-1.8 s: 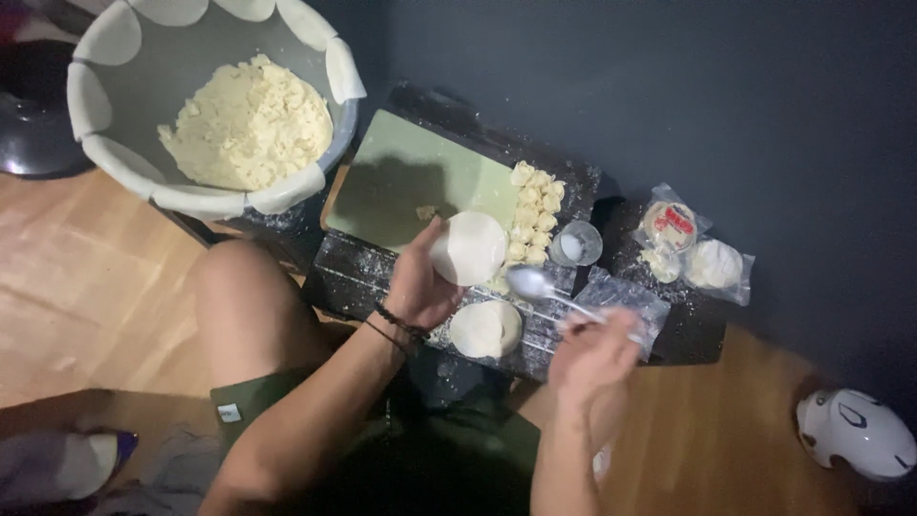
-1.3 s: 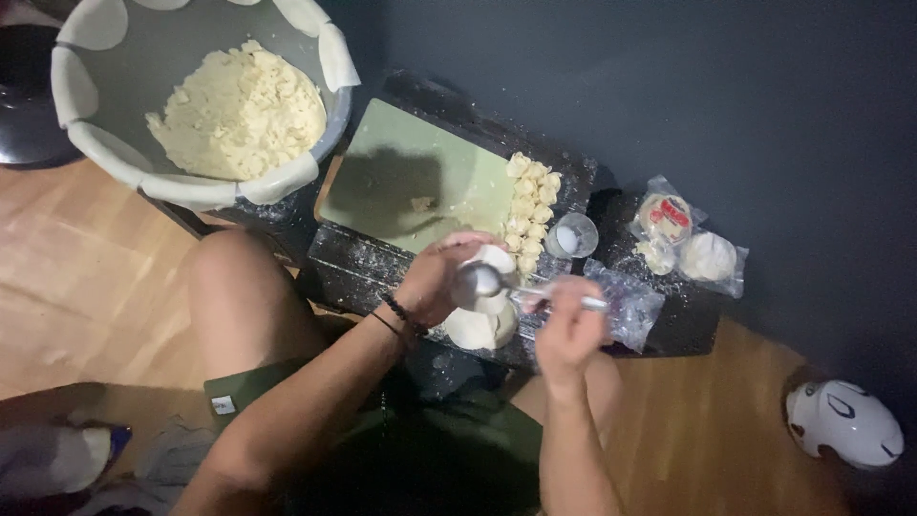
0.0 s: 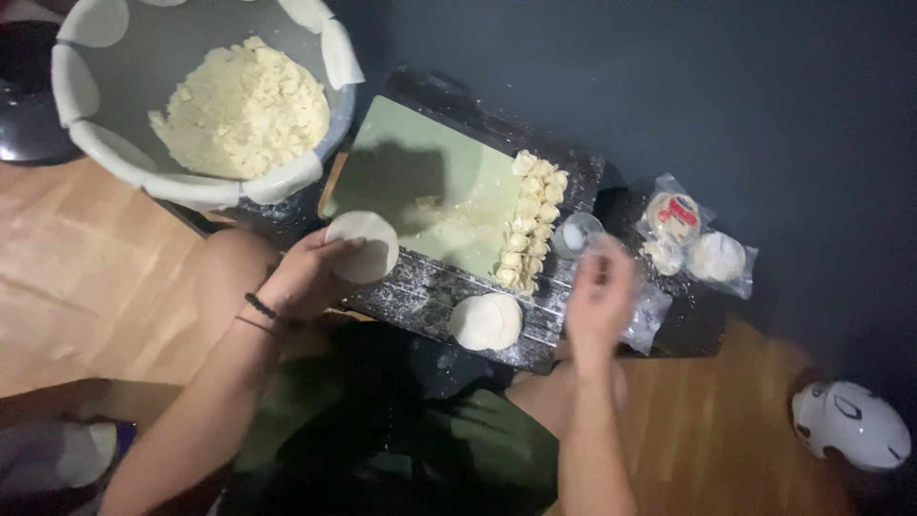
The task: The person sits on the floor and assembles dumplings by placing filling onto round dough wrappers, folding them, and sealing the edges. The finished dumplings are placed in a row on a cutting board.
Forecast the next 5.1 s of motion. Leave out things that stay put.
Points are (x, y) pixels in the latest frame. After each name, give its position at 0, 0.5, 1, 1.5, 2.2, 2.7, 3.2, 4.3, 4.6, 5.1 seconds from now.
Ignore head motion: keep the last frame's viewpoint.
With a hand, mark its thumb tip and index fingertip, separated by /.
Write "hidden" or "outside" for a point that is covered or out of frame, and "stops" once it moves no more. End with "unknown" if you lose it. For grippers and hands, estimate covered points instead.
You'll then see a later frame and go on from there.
round dough wrapper: (362, 247) (278, 261) (16, 198) (21, 213) (28, 247) (199, 228) (335, 245) (345, 259) stops
lump of pale filling: hidden hidden hidden hidden (277, 58) (446, 196) (444, 215) hidden hidden hidden
left hand: (373, 241)/(373, 236) (263, 240)/(282, 235) outside/(6, 166) outside/(17, 182) outside/(31, 209) (170, 173)/(204, 190) (341, 196)/(341, 223) (345, 228)/(339, 252) (339, 214)/(340, 234) (292, 228)/(337, 255)
right hand: (579, 254)/(590, 241) (410, 223)/(410, 218) (264, 101)/(259, 92) (286, 147)/(276, 119) (264, 73)/(287, 66) (431, 197)/(439, 194) (432, 215)/(438, 205) (447, 242)/(445, 233) (455, 213)/(461, 218) (458, 214)/(446, 214)

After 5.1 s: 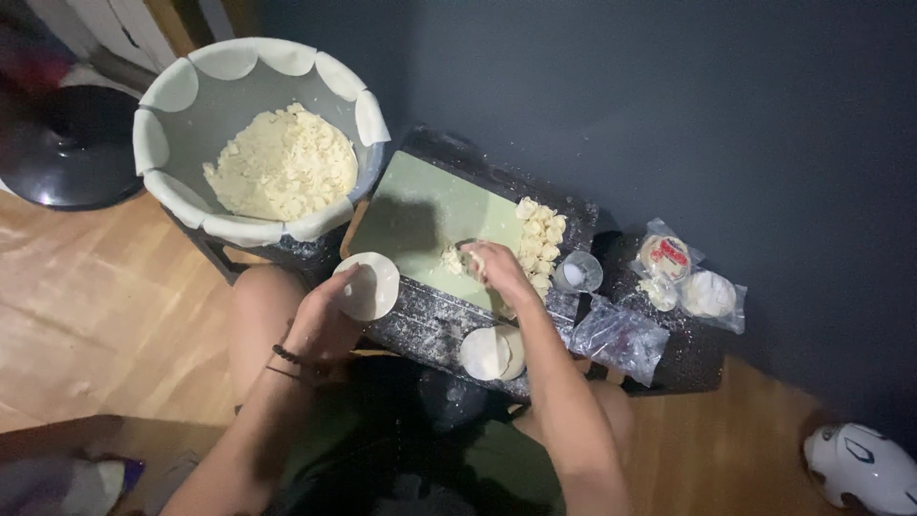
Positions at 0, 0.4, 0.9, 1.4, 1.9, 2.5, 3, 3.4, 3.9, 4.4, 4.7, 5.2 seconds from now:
round dough wrapper: (367, 285) (347, 292) (369, 290) (393, 281) (381, 284) (388, 273) (429, 254) (440, 248) (438, 232) (433, 226) (440, 233) (443, 232)
lump of pale filling: hidden (464, 253) (465, 257) (488, 256) (507, 264) hidden hidden hidden (556, 266) (548, 253) (553, 255) (562, 255)
left hand: (326, 262)/(362, 287) (346, 266)/(336, 288) (364, 258)/(361, 274) (391, 240)/(393, 262) (365, 238)/(384, 272) (364, 237)/(386, 261) (416, 217)/(425, 240) (429, 206)/(431, 227) (429, 188)/(424, 206) (417, 183)/(413, 203) (428, 195)/(427, 206) (429, 194)/(429, 208)
right hand: (471, 251)/(460, 252) (449, 253)/(449, 259) (453, 255)/(450, 263) (492, 237)/(481, 255) (505, 238)/(501, 247) (531, 228)/(523, 257) (564, 239)/(556, 273) (568, 234)/(563, 270) (556, 238)/(556, 256) (550, 231)/(542, 233) (562, 220)/(558, 249) (563, 228)/(560, 231)

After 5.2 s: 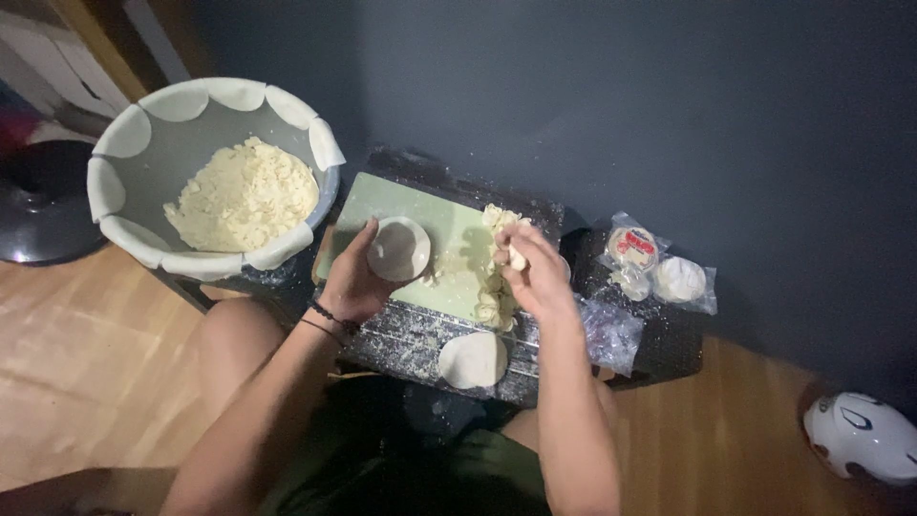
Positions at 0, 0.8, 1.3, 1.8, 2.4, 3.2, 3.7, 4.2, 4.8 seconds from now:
round dough wrapper: (398, 248) (413, 244) (416, 243) (404, 245) (409, 249) (410, 270) (415, 279) (412, 268) (428, 281)
left hand: (377, 213)/(385, 227) (368, 203)/(410, 213) (372, 201)/(421, 213) (366, 203)/(409, 216) (375, 206)/(417, 218) (409, 257)/(412, 258) (406, 239)/(412, 253) (413, 232)/(408, 235) (408, 243)/(428, 254)
right hand: (515, 232)/(513, 234) (527, 236)/(520, 234) (529, 232)/(526, 233) (540, 220)/(525, 251) (521, 234)/(518, 241) (519, 241)/(513, 245) (525, 233)/(515, 240) (533, 226)/(525, 252) (513, 232)/(510, 238)

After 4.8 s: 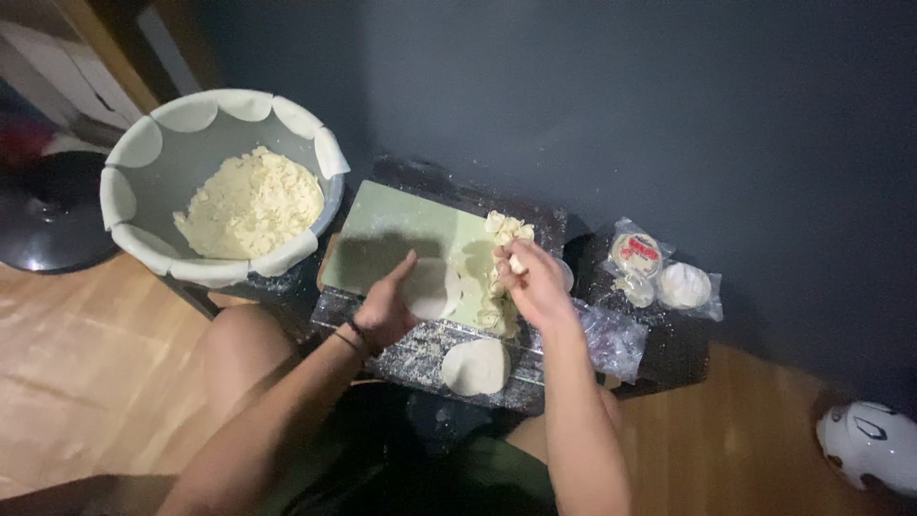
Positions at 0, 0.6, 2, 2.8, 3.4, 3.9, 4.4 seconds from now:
round dough wrapper: (431, 288) (431, 281) (471, 268) (462, 291) stops
lump of pale filling: (517, 264) hidden (496, 302) hidden hidden (458, 285) (458, 282)
left hand: (411, 250)/(431, 261) (413, 228)/(429, 253) (481, 264)/(482, 266) (475, 314)/(473, 287) (461, 288)/(458, 279) (475, 285)/(468, 278) (484, 284)/(459, 293)
right hand: (515, 239)/(512, 245) (545, 224)/(537, 263) (477, 284)/(486, 262) (476, 280)/(482, 273) (470, 288)/(472, 278) (475, 286)/(474, 277) (480, 292)/(486, 275)

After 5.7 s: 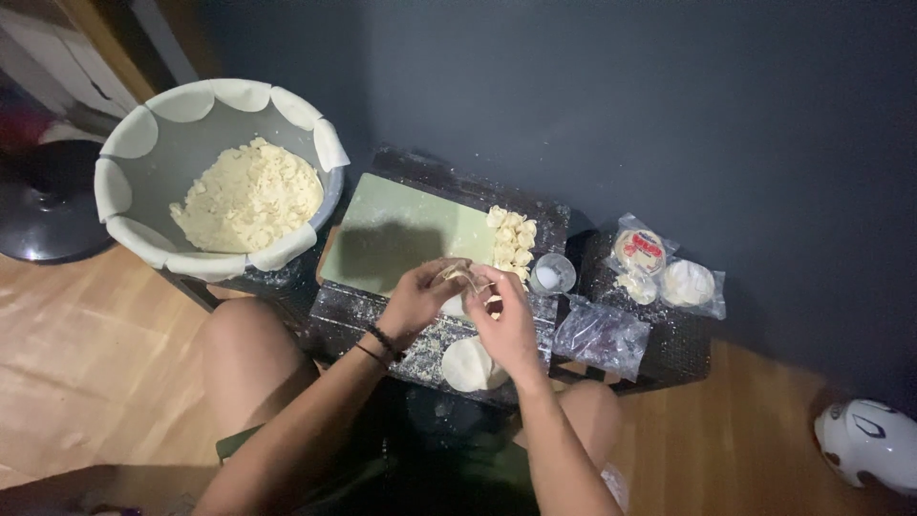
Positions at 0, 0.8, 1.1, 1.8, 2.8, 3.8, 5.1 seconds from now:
round dough wrapper: (457, 288) (457, 285) (451, 284) (454, 284) (477, 285) (464, 298) (467, 304)
lump of pale filling: (456, 275) (456, 274) (448, 269) (453, 273) (477, 285) (464, 298) (467, 304)
left hand: (474, 279)/(469, 266) (470, 275)/(466, 259) (466, 275)/(459, 259) (468, 276)/(475, 264) (482, 309)/(478, 268) (508, 321)/(504, 283) (508, 334)/(497, 282)
right hand: (475, 297)/(476, 267) (477, 279)/(479, 272) (473, 298)/(467, 270) (477, 287)/(479, 274) (499, 287)/(498, 279) (487, 301)/(484, 285) (479, 306)/(464, 284)

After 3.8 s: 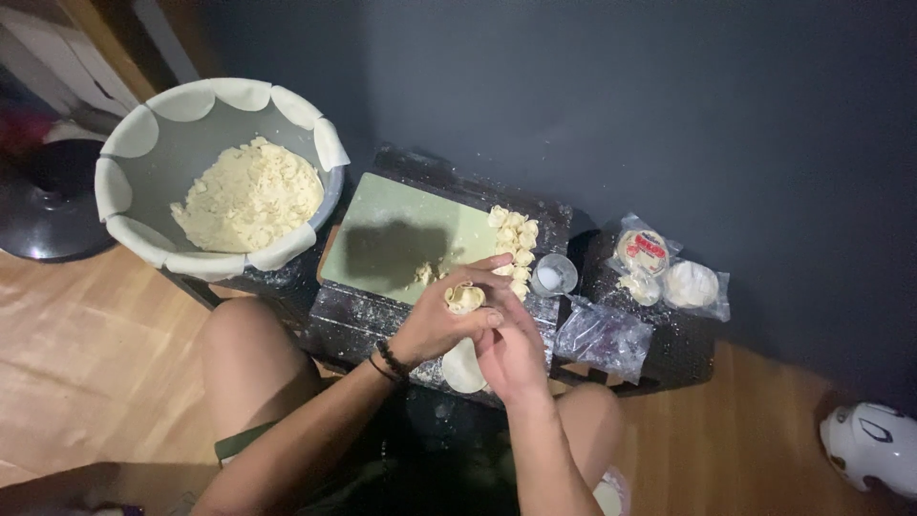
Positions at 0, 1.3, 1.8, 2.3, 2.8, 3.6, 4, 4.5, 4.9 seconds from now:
round dough wrapper: (464, 298) (467, 304) (460, 302) (457, 303) (456, 302) (452, 319) (447, 317) (463, 303) (463, 301)
left hand: (508, 322)/(505, 283) (508, 335)/(497, 281) (496, 305)/(471, 289) (488, 298)/(481, 287) (486, 292)/(478, 287) (478, 329)/(467, 317) (472, 317)/(458, 311) (494, 309)/(479, 294) (496, 299)/(482, 284)
right hand: (488, 301)/(485, 285) (480, 306)/(465, 284) (469, 321)/(480, 266) (465, 296)/(485, 259) (459, 296)/(487, 256) (444, 318)/(473, 283) (441, 317)/(467, 286) (457, 296)/(487, 260) (470, 297)/(503, 257)

